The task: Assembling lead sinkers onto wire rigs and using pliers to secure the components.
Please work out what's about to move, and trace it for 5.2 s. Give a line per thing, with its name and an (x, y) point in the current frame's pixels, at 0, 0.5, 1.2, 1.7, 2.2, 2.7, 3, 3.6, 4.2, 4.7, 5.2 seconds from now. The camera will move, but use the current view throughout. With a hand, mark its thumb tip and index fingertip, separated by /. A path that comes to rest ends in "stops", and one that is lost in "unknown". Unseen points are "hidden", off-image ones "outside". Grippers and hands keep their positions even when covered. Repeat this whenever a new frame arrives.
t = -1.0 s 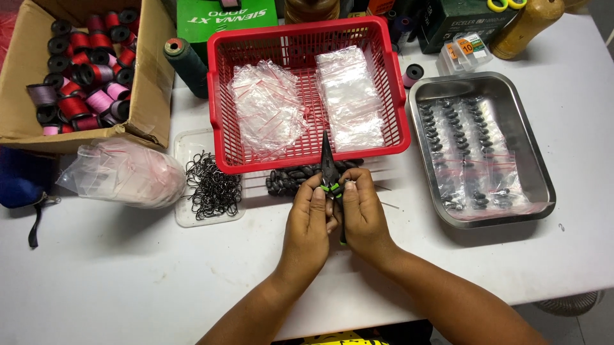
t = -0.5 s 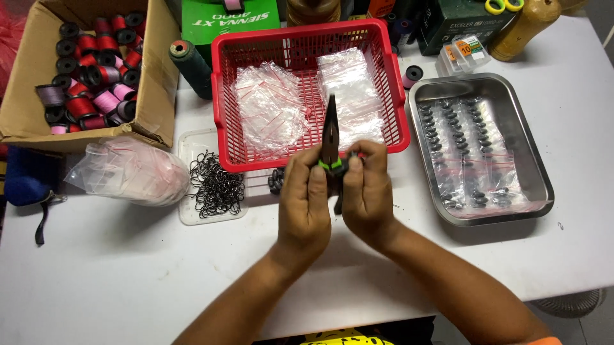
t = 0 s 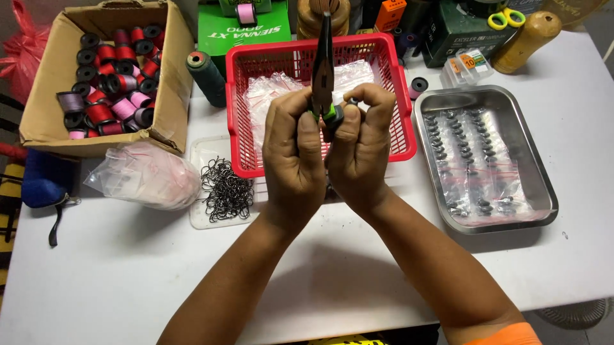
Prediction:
needle-nose pliers with green and black handles: (323, 88) (335, 234) (332, 245) (334, 246) (336, 243) (341, 233) (342, 236) (343, 238) (346, 241) (340, 252) (337, 247)
wire rig with black lead sinker: (343, 108) (351, 243) (345, 257) (347, 256) (350, 253) (353, 245) (354, 247) (355, 249) (358, 252) (353, 263) (350, 262)
left hand: (302, 118)/(319, 92) (330, 250)/(339, 236) (326, 261)/(336, 248) (328, 262)/(337, 248) (331, 259)/(339, 243) (335, 247)/(344, 234) (335, 250)/(344, 236) (335, 251)/(345, 236) (337, 256)/(347, 239) (335, 269)/(336, 252) (331, 253)/(341, 247)
right hand: (358, 110)/(350, 97) (356, 247)/(353, 237) (351, 260)/(345, 253) (353, 260)/(347, 253) (356, 256)/(350, 251) (360, 248)/(354, 240) (361, 250)/(355, 244) (362, 252)/(355, 247) (365, 255)/(358, 248) (361, 265)/(354, 259) (349, 270)/(349, 263)

